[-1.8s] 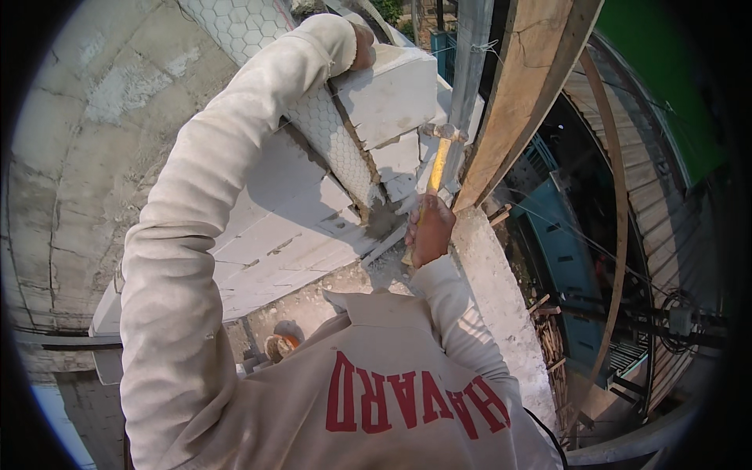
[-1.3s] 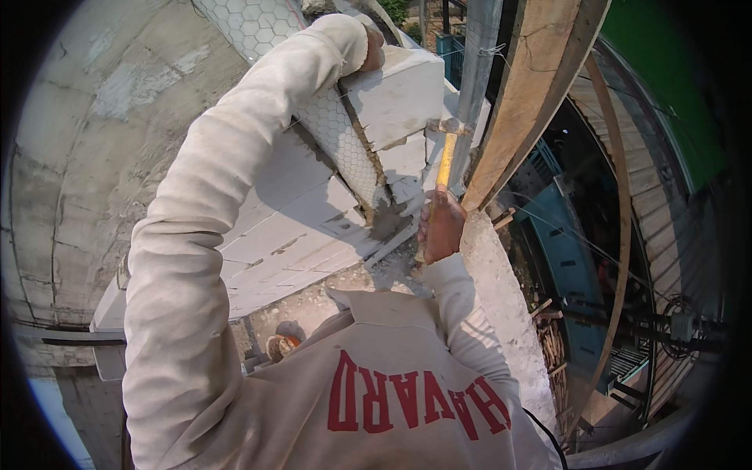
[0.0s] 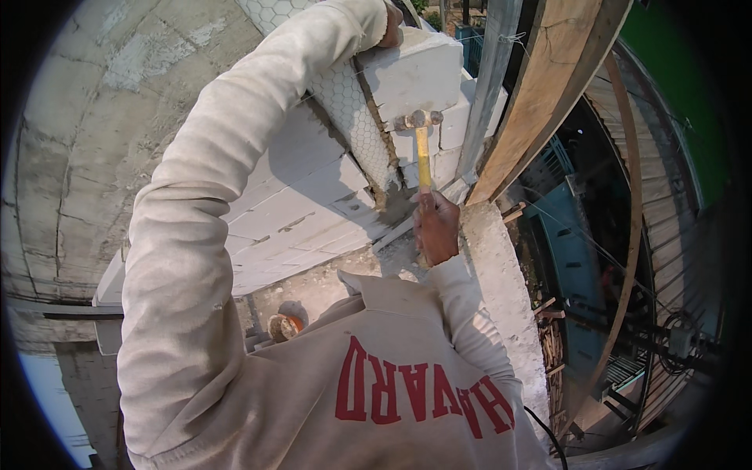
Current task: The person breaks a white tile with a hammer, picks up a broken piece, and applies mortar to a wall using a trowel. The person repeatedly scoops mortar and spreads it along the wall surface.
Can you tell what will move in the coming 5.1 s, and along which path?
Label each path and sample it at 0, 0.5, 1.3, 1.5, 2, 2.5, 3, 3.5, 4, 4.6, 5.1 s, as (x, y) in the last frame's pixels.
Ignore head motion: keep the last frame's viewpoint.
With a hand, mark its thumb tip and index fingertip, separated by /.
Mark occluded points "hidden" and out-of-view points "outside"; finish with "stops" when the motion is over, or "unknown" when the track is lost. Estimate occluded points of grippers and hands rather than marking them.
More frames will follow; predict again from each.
yellow-handled hammer: (423, 155) (452, 169) (431, 21) (442, 14) (440, 33) (438, 37) (499, 66) (496, 298) (499, 341) (484, 304) (489, 250)
left hand: (389, 39)/(386, 27) (398, 22)/(400, 3) (391, 47)/(410, 53) (397, 50)/(411, 55) (396, 49)/(406, 59) (415, 59)/(405, 58) (393, 49)/(407, 57) (321, 99)/(334, 105) (336, 127)/(350, 137) (365, 184)/(367, 199) (341, 221)/(357, 222)
right hand: (425, 191)/(413, 203) (457, 211)/(445, 221) (473, 50)/(495, 76) (474, 49)/(496, 75) (475, 57)/(491, 81) (479, 62)/(490, 87) (520, 126)/(514, 143) (496, 313)/(493, 323) (499, 345)/(499, 357) (478, 316)/(480, 329) (479, 278)/(465, 292)

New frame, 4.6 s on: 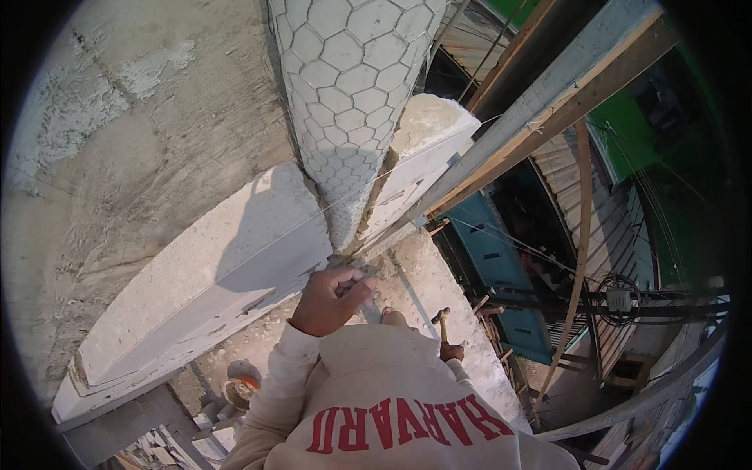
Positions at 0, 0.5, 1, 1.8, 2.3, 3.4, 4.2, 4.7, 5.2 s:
yellow-handled hammer: (444, 330) (468, 303) (536, 202) (520, 143) (526, 131) (511, 144) (528, 174) (459, 349) (439, 382)
left hand: (369, 282)/(367, 294) (374, 340)/(382, 332) (409, 283)/(418, 258) (402, 174)/(394, 154) (383, 180)/(399, 147) (393, 176)/(406, 151) (397, 174)/(399, 148) (521, 372)/(537, 336) (554, 394)/(566, 369)
right hand: (442, 342)/(446, 352) (468, 330)/(457, 343) (546, 257)/(533, 280) (544, 176)/(548, 192) (546, 161)/(548, 178) (532, 169)/(536, 178) (539, 204)/(526, 220) (450, 351)/(444, 363) (440, 390)/(445, 401)

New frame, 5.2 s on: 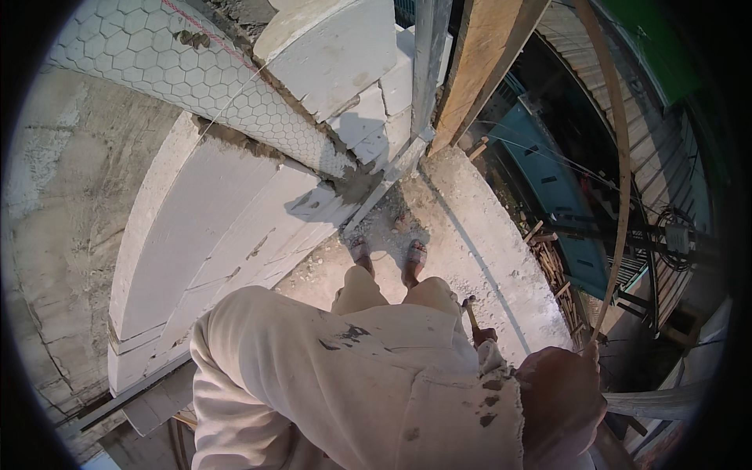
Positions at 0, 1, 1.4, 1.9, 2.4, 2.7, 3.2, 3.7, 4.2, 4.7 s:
yellow-handled hammer: (472, 318) (453, 299) (348, 314) (308, 325) (308, 381) (301, 413) (294, 414) stops
left hand: (546, 372)/(574, 333) (340, 407)/(335, 400) (406, 423)/(407, 421) (440, 395)/(442, 390) (400, 430)/(401, 427) (411, 438)/(412, 432) (405, 436)/(405, 433) outside outside outside
right hand: (474, 327)/(479, 341) (459, 313)/(469, 316) (362, 317)/(369, 303) (310, 318)/(309, 314) (308, 380)/(305, 372) (304, 413)/(299, 408) (313, 399)/(311, 393) (316, 392)/(317, 390) (321, 363)/(320, 359) (324, 370)/(328, 367)

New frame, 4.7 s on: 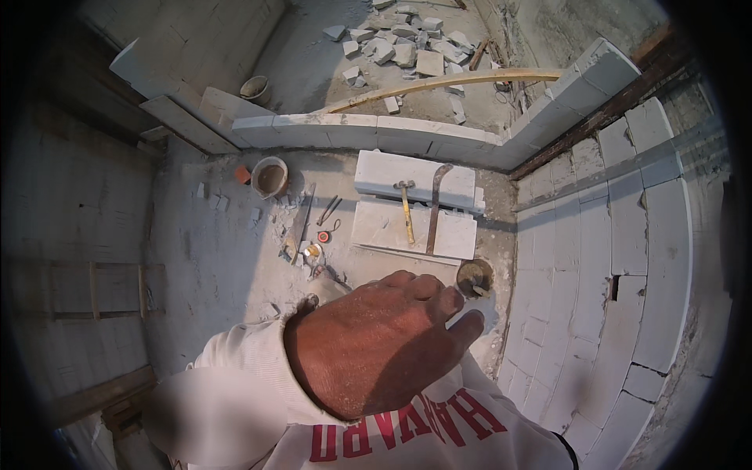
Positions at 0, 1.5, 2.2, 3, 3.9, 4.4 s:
left hand: (442, 360)/(473, 317) (208, 153)/(215, 140) (228, 177)/(228, 181) (301, 32)/(301, 36) (299, 20)/(299, 25) (344, 17)/(342, 23)
right hand: (450, 337)/(448, 340) (403, 224)/(400, 227) (380, 163)/(379, 168) (316, 135)/(317, 141) (405, 63)/(401, 64) (414, 54)/(411, 57)

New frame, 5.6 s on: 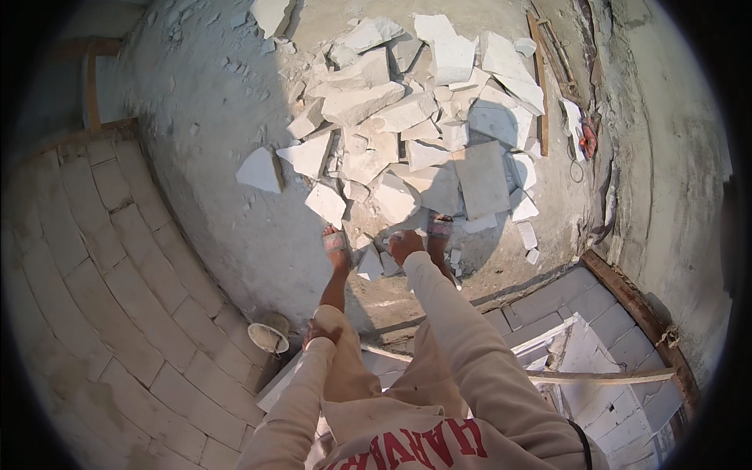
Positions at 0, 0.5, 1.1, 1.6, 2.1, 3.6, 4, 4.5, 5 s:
large broken white block piece: (430, 186) (430, 186) (429, 184) (397, 204) (403, 237) (377, 363) (388, 403) (400, 449) (411, 393)
left hand: (340, 328)/(308, 320) (330, 313)/(310, 317) (330, 321)/(312, 323) (330, 321)/(312, 323) (333, 324)/(310, 323) (321, 356)/(319, 344) (350, 416)/(349, 400) outside/(378, 459) (417, 412)/(412, 390)
right hand: (395, 239)/(395, 241) (440, 215)/(465, 201) (440, 194)/(457, 178) (381, 239)/(403, 233) (418, 252)/(416, 253) (373, 400)/(382, 388) (379, 438)/(379, 426) (377, 468)/(373, 455) (297, 442)/(295, 438)

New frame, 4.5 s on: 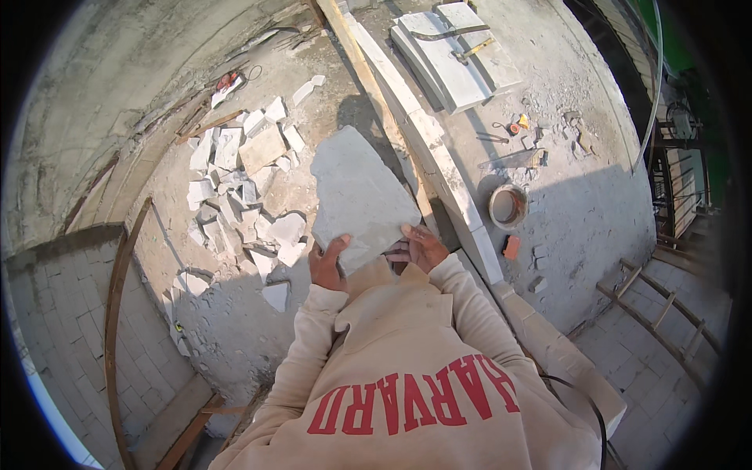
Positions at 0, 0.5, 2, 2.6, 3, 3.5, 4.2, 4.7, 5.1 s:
large broken white block piece: (358, 200) (309, 197) (361, 117) (475, 57) (514, 28) outside outside hidden hidden
left hand: (349, 247)/(341, 233) (297, 196)/(304, 198) (347, 110)/(342, 116) (462, 34)/(453, 38) (510, 16)/(501, 20) outside unknown
right hand: (413, 227)/(399, 231) (508, 323)/(502, 324) (552, 223)/(547, 226) (580, 121)/(576, 123) (638, 128)/(635, 129) (610, 44)/(608, 45) outside unknown

